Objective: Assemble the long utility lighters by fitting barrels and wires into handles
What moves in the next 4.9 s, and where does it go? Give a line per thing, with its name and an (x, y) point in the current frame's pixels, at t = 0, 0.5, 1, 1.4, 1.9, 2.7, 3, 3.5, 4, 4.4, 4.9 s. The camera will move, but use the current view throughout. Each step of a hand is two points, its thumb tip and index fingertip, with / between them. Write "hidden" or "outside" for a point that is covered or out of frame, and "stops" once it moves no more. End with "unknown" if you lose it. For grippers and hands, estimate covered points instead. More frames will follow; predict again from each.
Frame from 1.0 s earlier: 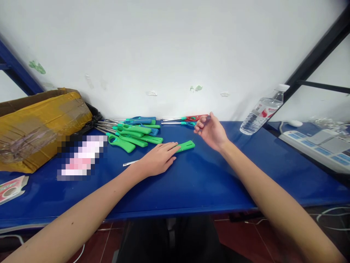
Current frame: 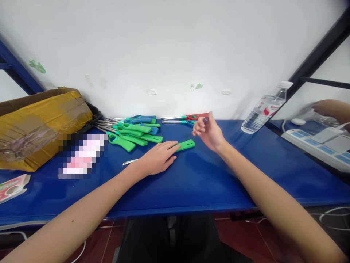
small purple-handled screwdriver: (205, 121) (206, 120) (206, 122) (203, 121) (205, 121) (206, 122) (204, 123) (206, 122) (206, 121) (208, 122) (212, 123)
right hand: (214, 106)/(204, 128) (217, 104)/(204, 123) (214, 105)/(202, 120) (211, 107)/(200, 123) (211, 107)/(204, 123) (215, 106)/(205, 128) (212, 107)/(206, 129) (217, 106)/(204, 123) (217, 105)/(206, 124) (223, 106)/(207, 126) (221, 104)/(217, 122)

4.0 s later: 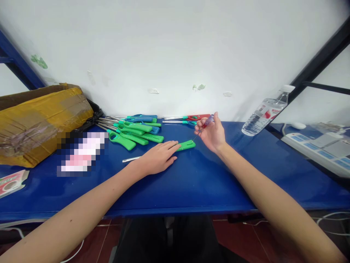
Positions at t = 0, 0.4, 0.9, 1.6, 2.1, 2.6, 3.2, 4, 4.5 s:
small purple-handled screwdriver: (208, 122) (210, 122) (213, 124) (203, 136) (201, 142) (201, 143) (200, 137) hidden hidden
left hand: (176, 157)/(182, 147) (178, 158)/(182, 147) (178, 159)/(182, 147) (177, 159)/(181, 147) (177, 159)/(181, 147) (177, 159)/(182, 147) (177, 153)/(179, 144) (175, 144)/(175, 145) (173, 143)/(174, 144)
right hand: (219, 106)/(208, 124) (225, 107)/(208, 127) (223, 105)/(218, 123) (201, 140)/(193, 137) (196, 140)/(190, 137) (192, 140)/(191, 143) (187, 138)/(186, 140) (180, 141)/(180, 143) (178, 143)/(178, 145)

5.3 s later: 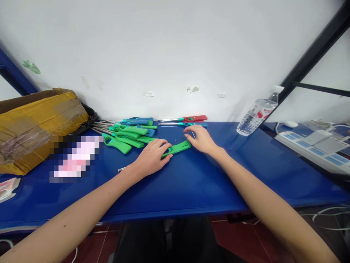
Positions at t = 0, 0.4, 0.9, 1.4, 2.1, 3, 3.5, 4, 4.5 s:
small purple-handled screwdriver: (194, 135) (194, 135) (194, 135) (194, 135) (194, 135) (196, 139) (196, 127) (194, 127) (208, 126)
left hand: (171, 155)/(173, 147) (171, 156)/(173, 148) (171, 155)/(174, 148) (168, 153)/(173, 146) (170, 153)/(175, 146) (168, 154)/(169, 145) (168, 148)/(168, 149) (168, 147)/(167, 150) (170, 145)/(168, 149)
right hand: (186, 135)/(184, 133) (178, 144)/(175, 144) (180, 141)/(180, 143) (177, 146)/(178, 138) (172, 141)/(172, 136) (196, 137)/(190, 132) (200, 130)/(191, 124) (195, 135)/(190, 131) (202, 119)/(199, 128)

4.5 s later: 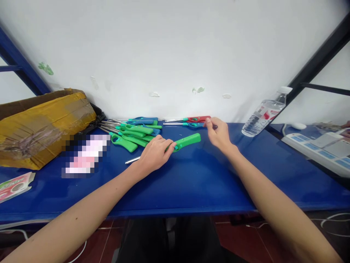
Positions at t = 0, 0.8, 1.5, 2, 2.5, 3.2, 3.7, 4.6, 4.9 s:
green long utility lighter: (181, 143) (182, 151) (183, 149) (182, 150) (182, 149) (183, 144) (187, 142) (176, 150) (174, 150)
small purple-handled screwdriver: (213, 126) (208, 131) (204, 132) (203, 139) (201, 141) stops
left hand: (175, 144)/(172, 149) (174, 156)/(177, 142) (174, 153)/(176, 150) (169, 154)/(168, 152) (170, 151)/(170, 150) (173, 149)/(173, 148) (170, 147)/(170, 143) (172, 153)/(172, 151) (171, 153)/(171, 151)
right hand: (207, 119)/(204, 128) (202, 127)/(194, 126) (195, 128)/(192, 129) (201, 141)/(196, 140) (204, 145)/(196, 140) (183, 149)/(179, 141) (188, 147)/(184, 138) (180, 150)/(176, 150) (180, 152)/(176, 151)

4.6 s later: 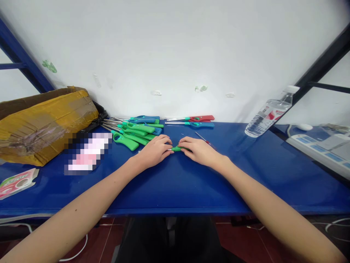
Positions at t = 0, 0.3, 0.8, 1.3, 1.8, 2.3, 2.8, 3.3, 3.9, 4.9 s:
green long utility lighter: (178, 149) (176, 150) (173, 149) (173, 148) (173, 148) (178, 149) (181, 148) (183, 148) (183, 148) (186, 146)
green handle cover half: hidden hidden hidden hidden hidden (178, 141) (188, 144) (186, 142) (187, 138) (188, 139)
clear lighter fuel tank with tube: hidden hidden hidden hidden hidden hidden hidden hidden (194, 145) (198, 151)
left hand: (173, 152)/(173, 150) (172, 152)/(172, 150) (171, 151)/(171, 151) (171, 151)/(171, 151) (172, 150)/(171, 151) (173, 152)/(172, 154) (172, 152)/(172, 151) (172, 152)/(171, 151) (173, 152)/(172, 150) (172, 144)/(170, 147)
right hand: (182, 150)/(177, 149) (181, 152)/(177, 151) (181, 151)/(175, 148) (181, 151)/(176, 149) (181, 149)/(175, 148) (185, 146)/(178, 143) (186, 147)/(184, 139) (188, 143)/(183, 142) (190, 138)/(186, 136) (188, 146)/(184, 140)

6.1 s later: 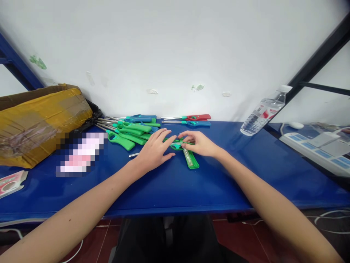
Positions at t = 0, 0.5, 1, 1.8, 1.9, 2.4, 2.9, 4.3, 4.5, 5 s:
green handle cover half: (191, 158) (189, 156) (189, 157) (196, 139) (197, 135) (210, 135) hidden (206, 134) stops
clear lighter fuel tank with tube: (188, 156) (188, 156) (188, 156) (188, 156) (188, 156) (188, 156) (188, 156) (187, 143) (188, 143) (188, 146)
left hand: (173, 152)/(176, 138) (173, 152)/(174, 142) (173, 154)/(174, 145) (172, 153)/(173, 142) (172, 153)/(174, 143) (172, 153)/(173, 143) (171, 151)/(172, 145) (168, 150)/(170, 151) (168, 148)/(170, 152) (168, 147)/(167, 149)
right hand: (182, 146)/(178, 140) (187, 137)/(186, 138) (188, 146)/(188, 144) (198, 128)/(197, 128) (200, 125)/(199, 125) (206, 125)/(204, 124) (187, 142)/(187, 142) (186, 142)/(184, 142) (188, 144)/(184, 144) (185, 148)/(183, 148)

